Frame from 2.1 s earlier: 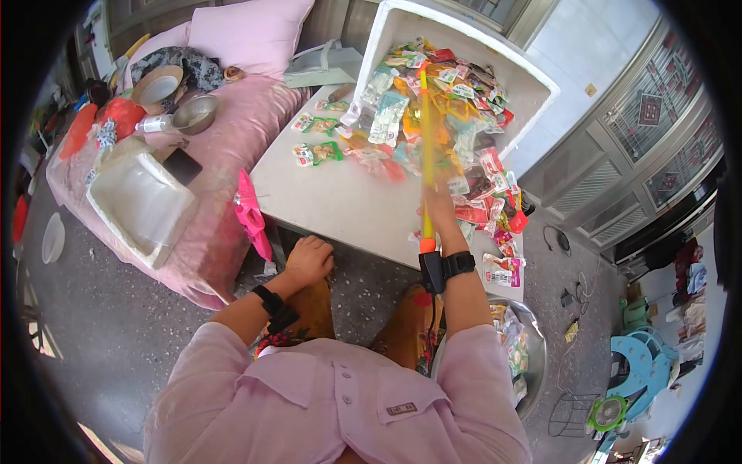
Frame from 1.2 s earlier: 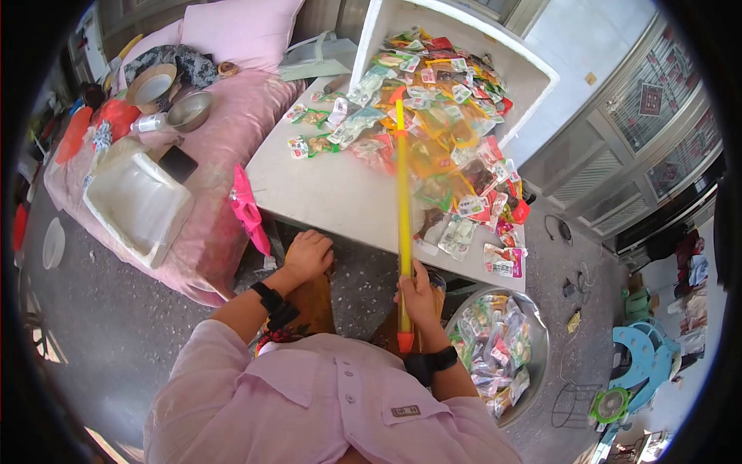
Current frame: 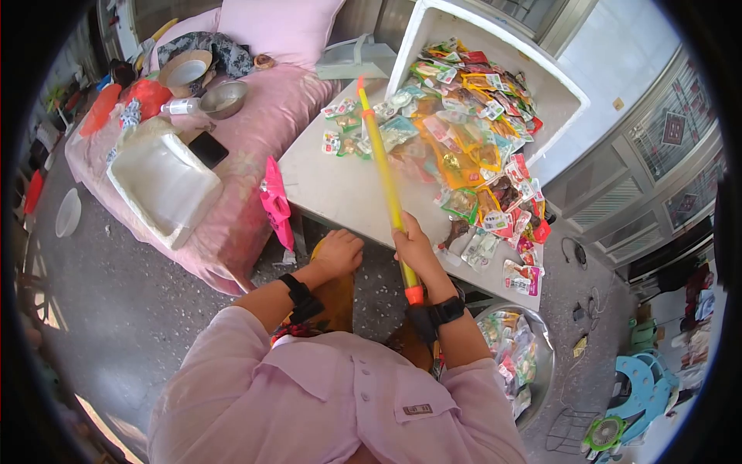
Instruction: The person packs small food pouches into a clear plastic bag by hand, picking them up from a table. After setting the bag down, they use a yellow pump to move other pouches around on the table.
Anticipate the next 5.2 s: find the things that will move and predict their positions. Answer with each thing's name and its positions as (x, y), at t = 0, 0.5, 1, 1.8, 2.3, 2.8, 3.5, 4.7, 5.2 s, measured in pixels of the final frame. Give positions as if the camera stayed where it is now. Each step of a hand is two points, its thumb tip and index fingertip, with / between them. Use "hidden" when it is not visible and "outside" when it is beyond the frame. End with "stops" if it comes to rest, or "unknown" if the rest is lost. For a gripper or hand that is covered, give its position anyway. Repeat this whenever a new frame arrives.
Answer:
yellow hand pump with orange ends: (386, 186) (382, 232) (452, 219) (479, 276) (481, 278) (486, 250) (465, 263) (494, 212) (482, 201)
green food pouch with white label: (344, 144) (356, 182) (361, 191) stops
green food pouch with white label: (347, 121) (343, 146) (398, 164) stops
pale blue and white food pouch: (392, 133) (395, 146) (367, 158) stops
left hand: (358, 254)/(359, 247) (353, 253)/(354, 247) (359, 252)/(362, 242) (361, 255)/(363, 245) (384, 267)/(392, 258) (436, 273)/(444, 263) (420, 270)/(427, 259) (407, 252)/(416, 241) (370, 261)/(378, 250)
right hand: (395, 231)/(402, 211) (411, 312)/(418, 289) (442, 299)/(454, 278) (461, 323)/(468, 308) (460, 333)/(470, 317) (474, 291)/(482, 279) (453, 342)/(463, 321) (486, 267)/(495, 249) (476, 232)/(480, 220)

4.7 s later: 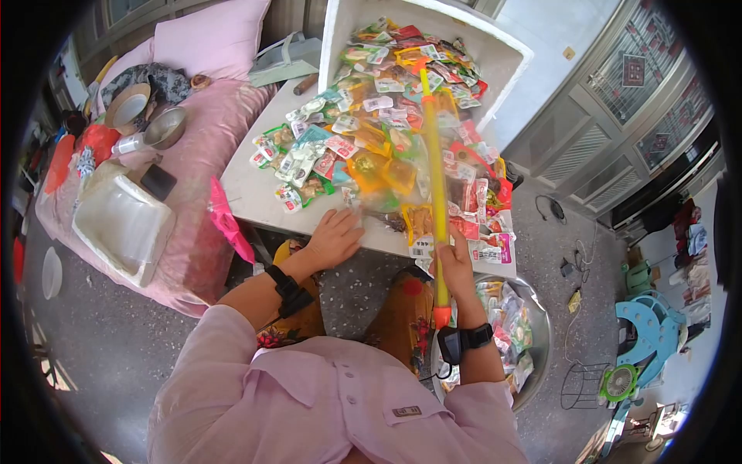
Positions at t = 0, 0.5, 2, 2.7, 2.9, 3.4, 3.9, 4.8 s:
yellow hand pump with orange ends: (438, 186) (426, 176) (417, 146) (419, 187) (395, 142) (385, 185) (392, 155) (389, 102)
left hand: (356, 245)/(362, 232) (320, 261)/(325, 248) stops
right hand: (439, 245)/(447, 224) (424, 210)/(428, 196) (418, 175)/(422, 163) (421, 238)/(426, 218) (398, 173)/(405, 159) (400, 239)/(404, 219) (396, 184)/(402, 171) (392, 122)/(396, 117)

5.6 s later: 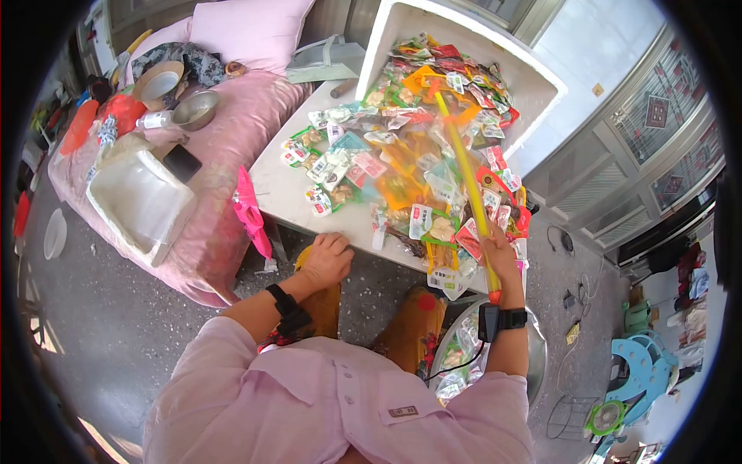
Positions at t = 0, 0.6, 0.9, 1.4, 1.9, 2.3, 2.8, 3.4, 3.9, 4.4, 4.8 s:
yellow hand pump with orange ends: (470, 186) (457, 173) (456, 207) (450, 245) (370, 204) (326, 192) (248, 129) (261, 126) stops
large orange food pouch: (441, 96) (438, 103) (431, 119) (432, 148) stops
left hand: (348, 263)/(351, 254) (348, 263)/(351, 255) (348, 263)/(351, 255) (348, 263)/(351, 255) (367, 335)/(370, 320) (344, 291)/(348, 282) (261, 162)/(261, 171) (267, 163)/(261, 152) (160, 217)/(149, 207) (151, 222)/(149, 223) (155, 205)/(153, 208)
right hand: (484, 239)/(484, 225) (458, 198)/(459, 188) (462, 250)/(464, 234) (445, 314)/(453, 294) (383, 295)/(392, 271) (339, 266)/(342, 249) (374, 291)/(372, 280) (402, 302)/(399, 294) (410, 305)/(407, 299) (408, 306)/(405, 300) (402, 304)/(399, 298)

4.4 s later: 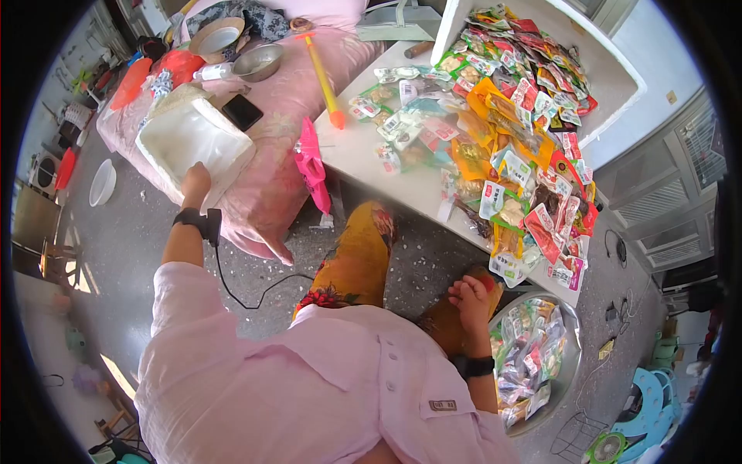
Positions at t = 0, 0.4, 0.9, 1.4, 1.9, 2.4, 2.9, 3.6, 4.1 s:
clear plastic bag: hidden (211, 135) (378, 231) (380, 245) (375, 237) (373, 237) (377, 235) (323, 120) (373, 172)
green food pouch with white label: (400, 157) (400, 157) (400, 157) (400, 157) (400, 157) (400, 157) (400, 157) (401, 146) (448, 186)
left hand: (203, 169)/(202, 169) (207, 151)/(205, 154) (359, 230)/(359, 232) (374, 263)/(370, 262) (398, 274)/(391, 260) (393, 264)/(388, 261) (376, 247)/(376, 244) (311, 144)/(306, 145) (402, 183)/(399, 180)
right hand: (465, 285)/(462, 278) (459, 282)/(457, 275) (402, 245)/(396, 237) (396, 255)/(395, 252) (399, 258)/(397, 256) (399, 257)/(396, 253) (398, 247)/(396, 247) (395, 163)/(397, 158) (467, 192)/(471, 183)

